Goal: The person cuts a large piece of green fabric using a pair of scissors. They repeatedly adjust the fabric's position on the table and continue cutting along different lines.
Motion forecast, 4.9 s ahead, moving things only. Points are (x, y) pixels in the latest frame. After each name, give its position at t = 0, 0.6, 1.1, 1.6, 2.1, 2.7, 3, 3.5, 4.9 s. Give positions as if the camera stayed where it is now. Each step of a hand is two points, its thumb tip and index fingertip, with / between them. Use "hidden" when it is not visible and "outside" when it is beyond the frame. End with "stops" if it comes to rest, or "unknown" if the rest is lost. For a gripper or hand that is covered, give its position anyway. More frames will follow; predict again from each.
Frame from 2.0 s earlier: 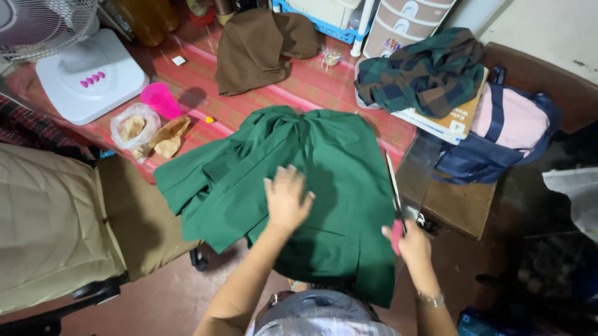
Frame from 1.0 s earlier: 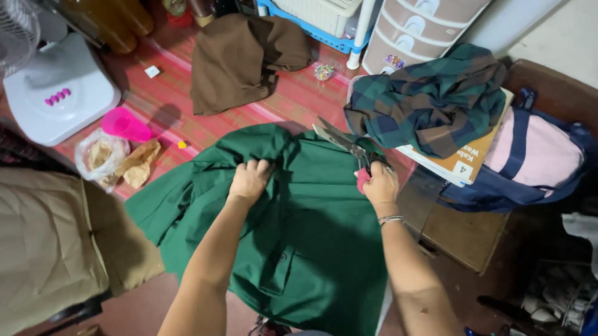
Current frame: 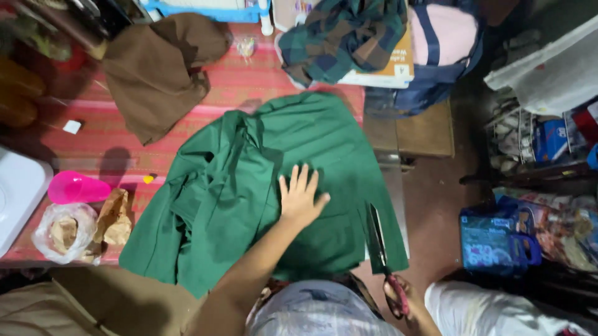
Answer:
pink-handled scissors: (385, 264) (391, 256) (385, 262) (373, 245) (368, 239) (369, 241) (368, 238) (367, 238) (364, 230)
left hand: (328, 196)/(316, 171) (320, 142)/(305, 124) (341, 188)/(334, 165) (344, 185)/(338, 162) (342, 185)/(337, 162) (342, 185)/(338, 163) (341, 185)/(336, 163) stops
right hand: (384, 279)/(390, 293) (391, 277)/(398, 281) (390, 288)/(400, 293) (372, 267)/(377, 274) (363, 259)/(361, 261) (364, 262)/(364, 266) (363, 259)/(361, 259) (361, 259)/(360, 260) (356, 250)/(364, 260)

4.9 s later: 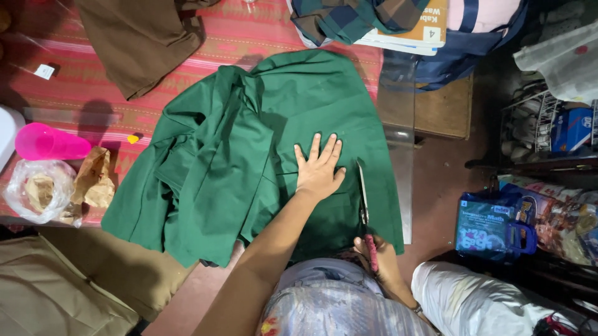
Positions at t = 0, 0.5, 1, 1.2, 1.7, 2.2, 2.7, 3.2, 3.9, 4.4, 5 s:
pink-handled scissors: (365, 218) (366, 211) (365, 207) (365, 208) (366, 200) (364, 198) (365, 196) (365, 185) stops
right hand: (354, 239)/(362, 250) (355, 238)/(371, 246) (355, 231)/(367, 244) (351, 236)/(370, 243) (358, 215)/(364, 224) (354, 216)/(362, 227) (355, 217)/(364, 226) (353, 203)/(364, 214) (356, 206)/(367, 216) (358, 198)/(366, 206) (356, 200)/(366, 209)

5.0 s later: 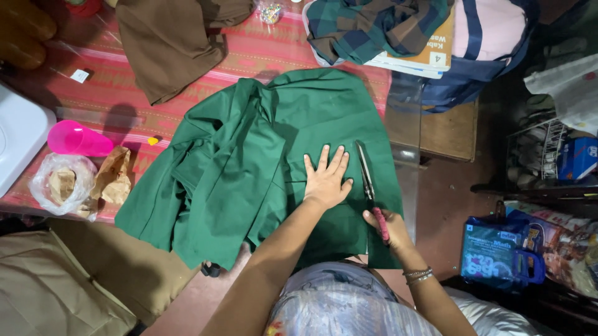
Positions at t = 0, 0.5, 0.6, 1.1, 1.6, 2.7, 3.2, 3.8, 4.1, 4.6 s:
green fabric garment: (270, 169) (270, 169) (270, 169) (270, 169) (270, 169) (275, 192) (292, 171) (267, 170) stops
pink-handled scissors: (370, 193) (370, 193) (368, 187) (368, 182) (367, 188) (371, 233) (370, 238) (368, 236) (366, 231) (366, 224)
left hand: (351, 182)/(347, 154) (351, 183)/(347, 154) (351, 183)/(347, 154) (351, 183)/(347, 155) (352, 187)/(348, 158) (290, 109)/(289, 95) (329, 44)/(330, 39) (326, 154)/(319, 121) (331, 152)/(331, 127) (343, 189)/(336, 150)
right hand: (361, 210)/(371, 220) (362, 206)/(373, 217) (360, 202)/(372, 214) (359, 197)/(369, 209) (358, 206)/(369, 216) (360, 253)/(368, 261) (358, 260)/(364, 262) (355, 256)/(360, 260) (355, 253)/(361, 257) (358, 245)/(365, 245)

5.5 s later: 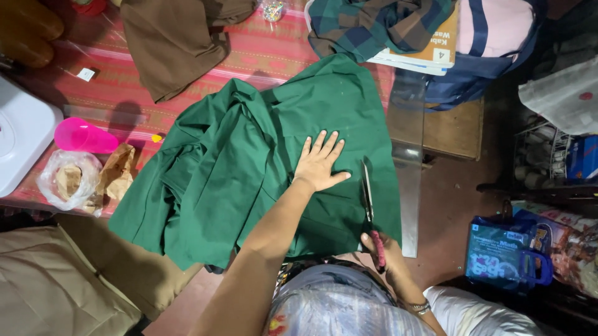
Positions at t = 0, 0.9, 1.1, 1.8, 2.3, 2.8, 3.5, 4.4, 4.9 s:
pink-handled scissors: (370, 216) (368, 216) (368, 216) (367, 204) (367, 205) (367, 195) (368, 197) (370, 191) (369, 190)
right hand: (362, 234)/(367, 243) (357, 237)/(371, 249) (359, 234)/(363, 242) (362, 220)/(366, 230) (360, 223)/(367, 233) (358, 211)/(362, 222) (359, 213)/(366, 225) (362, 205)/(370, 220) (360, 206)/(372, 220)

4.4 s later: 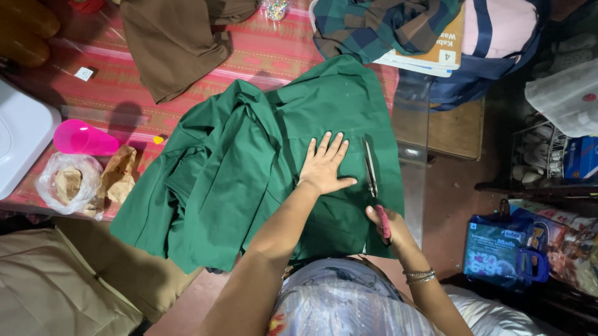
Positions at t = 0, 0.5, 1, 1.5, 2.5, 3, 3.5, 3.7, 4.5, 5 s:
pink-handled scissors: (374, 192) (374, 192) (377, 201) (377, 214) (363, 215) (361, 211) (363, 208) (363, 202) (364, 202) (366, 193)
right hand: (366, 207)/(374, 222) (365, 207)/(376, 221) (371, 217)/(375, 229) (371, 232)/(377, 239) (353, 234)/(366, 246) (350, 229)/(364, 243) (353, 226)/(363, 240) (353, 219)/(365, 233) (355, 222)/(374, 233) (357, 209)/(365, 220)

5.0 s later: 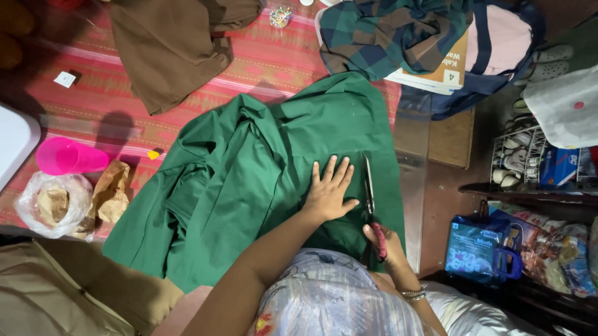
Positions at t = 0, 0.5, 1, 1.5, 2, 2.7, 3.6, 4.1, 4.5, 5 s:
pink-handled scissors: (372, 208) (372, 209) (370, 197) (369, 197) (369, 197) (368, 207) (366, 199) (366, 195) stops
left hand: (357, 202)/(353, 167) (356, 203)/(352, 167) (356, 204)/(352, 167) (353, 189)/(353, 152) (354, 188)/(353, 146) stops
right hand: (363, 225)/(370, 235) (364, 228)/(374, 239) (362, 215)/(367, 227) (362, 213)/(369, 226) (361, 215)/(366, 227) (360, 223)/(366, 234) (356, 216)/(364, 227) (356, 214)/(367, 230) (359, 209)/(366, 220) (357, 208)/(367, 224)

